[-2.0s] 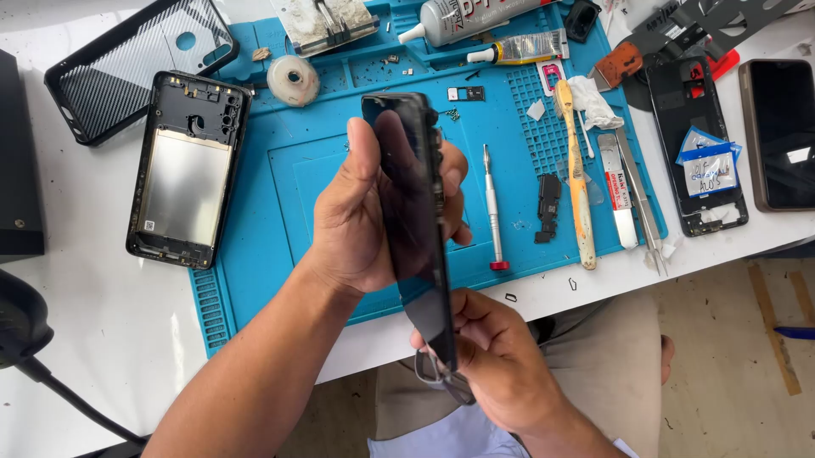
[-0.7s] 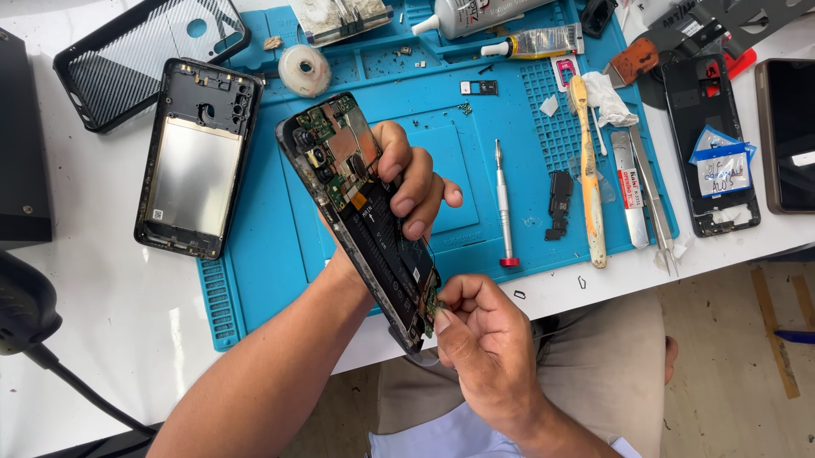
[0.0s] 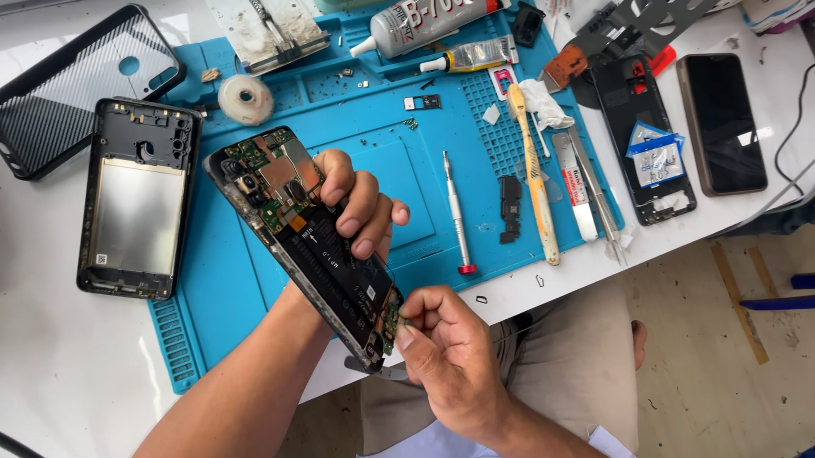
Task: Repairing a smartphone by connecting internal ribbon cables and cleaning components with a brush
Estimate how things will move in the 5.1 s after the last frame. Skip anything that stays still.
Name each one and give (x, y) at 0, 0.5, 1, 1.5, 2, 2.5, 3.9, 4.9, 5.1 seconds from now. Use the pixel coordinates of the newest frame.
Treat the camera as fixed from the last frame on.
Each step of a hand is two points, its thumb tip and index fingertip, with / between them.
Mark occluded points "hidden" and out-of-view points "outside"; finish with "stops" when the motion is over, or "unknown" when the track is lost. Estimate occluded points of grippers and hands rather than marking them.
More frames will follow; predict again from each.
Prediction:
opened smartphone with exposed battery and circuit boards: (306, 244) (307, 236) (338, 239) (350, 234) (338, 231) (412, 189) (414, 187) (419, 193) (417, 193)
gray charging cable: (388, 373) (614, 361) (703, 357) hidden hidden hidden hidden hidden hidden
left hand: (303, 171)/(333, 206) (302, 166)/(332, 199) (342, 165)/(363, 194) (358, 169)/(374, 181) (339, 165)/(356, 179) (361, 159)/(455, 151) (409, 222)/(446, 150) (396, 172)/(446, 145) (392, 166)/(446, 152)

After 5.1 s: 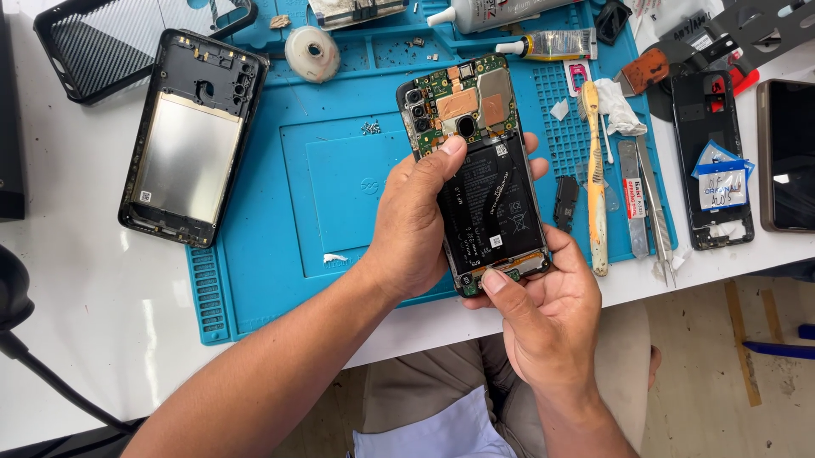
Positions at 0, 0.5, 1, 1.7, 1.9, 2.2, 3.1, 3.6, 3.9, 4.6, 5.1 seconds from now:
left hand: (462, 139)/(514, 134) (467, 145)/(513, 132) (480, 166)/(531, 140) (467, 158)/(518, 136) (472, 158)/(516, 134) (472, 156)/(519, 138) (461, 154)/(532, 153) (468, 158)/(531, 159) (478, 166)/(528, 151) (479, 170)/(520, 136) (476, 171)/(522, 141)
right hand: (491, 275)/(518, 225) (487, 277)/(514, 225) (486, 277)/(520, 222) (503, 288)/(506, 265) (505, 288)/(504, 269) (506, 288)/(503, 271) (470, 283)/(499, 239) (467, 276)/(495, 254) (472, 277)/(495, 247) (488, 277)/(498, 244) (484, 275)/(501, 244)

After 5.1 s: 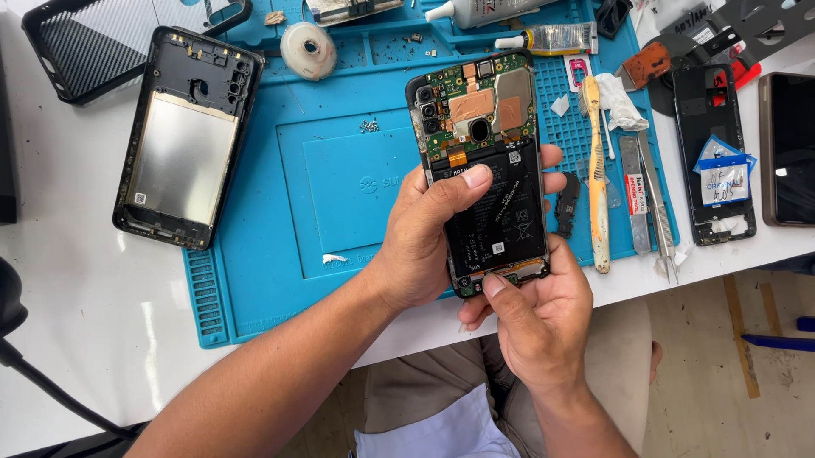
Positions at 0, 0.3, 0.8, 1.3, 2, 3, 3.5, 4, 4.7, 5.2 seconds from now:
left hand: (483, 172)/(528, 140) (485, 176)/(526, 140) (486, 174)/(530, 148) (484, 175)/(529, 147) (486, 177)/(530, 147) (482, 173)/(526, 144) (484, 172)/(523, 141) (484, 173)/(520, 143) (485, 189)/(552, 164) (501, 197)/(560, 185)
right hand: (490, 276)/(506, 244) (488, 274)/(519, 230) (491, 272)/(516, 238) (491, 275)/(510, 240) (491, 274)/(511, 246) (493, 278)/(510, 247) (491, 283)/(524, 231) (485, 283)/(520, 229) (518, 273)/(514, 241) (510, 297)/(525, 261)

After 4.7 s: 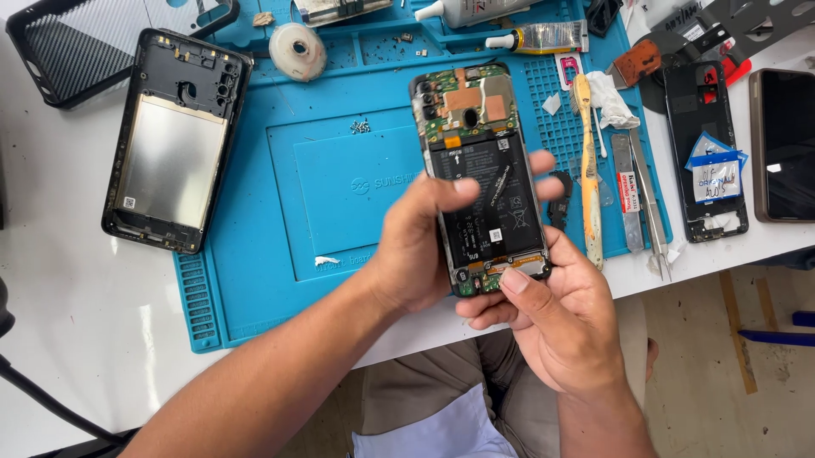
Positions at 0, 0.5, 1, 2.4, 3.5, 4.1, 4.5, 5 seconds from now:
left hand: (473, 189)/(541, 162) (490, 196)/(549, 183) (502, 204)/(543, 182) (499, 202)/(541, 183) (475, 185)/(525, 180) (477, 179)/(530, 182) (493, 206)/(529, 179) (484, 260)/(535, 189)
right hand: (509, 273)/(506, 240) (501, 297)/(516, 260) (502, 293)/(504, 280) (482, 290)/(476, 277) (487, 275)/(470, 263) (500, 292)/(502, 261) (502, 295)/(502, 275) (506, 288)/(501, 273)

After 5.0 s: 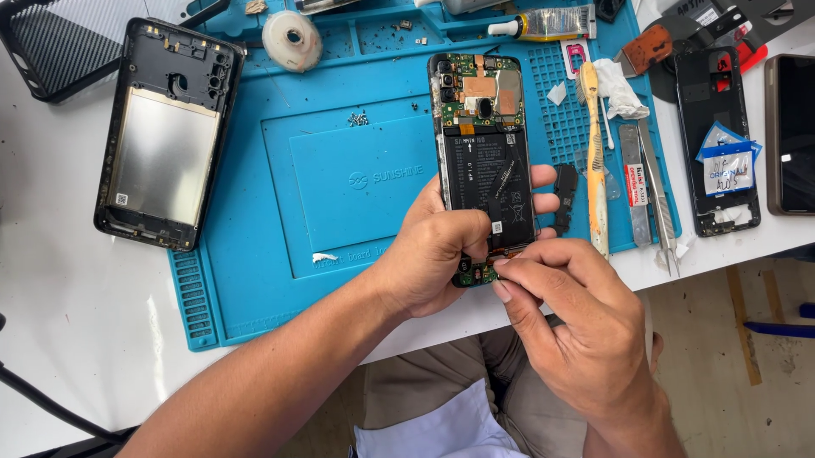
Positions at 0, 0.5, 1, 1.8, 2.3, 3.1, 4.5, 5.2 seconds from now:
opened smartphone with exposed battery and circuit boards: (483, 169) (474, 167) (475, 171) (471, 171) (470, 172) (471, 154) (485, 166) (480, 178)
left hand: (482, 252)/(536, 178) (485, 250)/(532, 173) (493, 246)/(528, 170) (491, 243)/(518, 172) (483, 247)/(518, 172) (476, 254)/(541, 161) (485, 251)/(555, 179) (477, 232)/(547, 179)
right hand: (504, 281)/(499, 266) (504, 273)/(500, 257) (496, 281)/(492, 257) (483, 273)/(483, 256) (484, 274)/(482, 256) (524, 283)/(565, 263) (484, 287)/(511, 226) (519, 284)/(524, 256)

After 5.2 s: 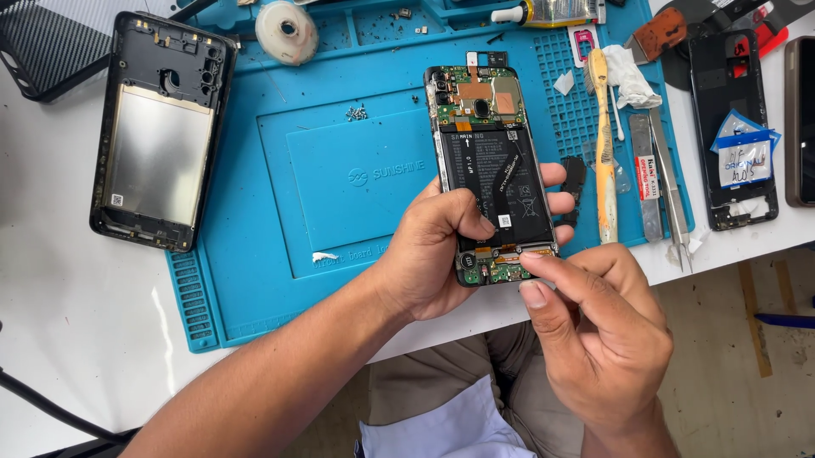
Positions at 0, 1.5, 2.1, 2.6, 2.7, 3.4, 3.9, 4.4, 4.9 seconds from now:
opened smartphone with exposed battery and circuit boards: (489, 174) (488, 174) (484, 174) (482, 174) (478, 174) (486, 175) (499, 173) (515, 175) (513, 183)
left hand: (486, 231)/(560, 175) (489, 236)/(544, 176) (485, 248)/(543, 178) (485, 248)/(541, 176) (485, 248)/(542, 176) (486, 252)/(550, 180) (480, 252)/(566, 181) (504, 268)/(579, 184) (523, 271)/(568, 190)
right hand: (530, 284)/(535, 256) (517, 283)/(518, 261) (512, 286)/(508, 263) (489, 279)/(499, 252) (490, 272)/(493, 257) (499, 271)/(491, 267) (560, 315)/(568, 305) (541, 294)/(539, 237) (521, 289)/(518, 232)

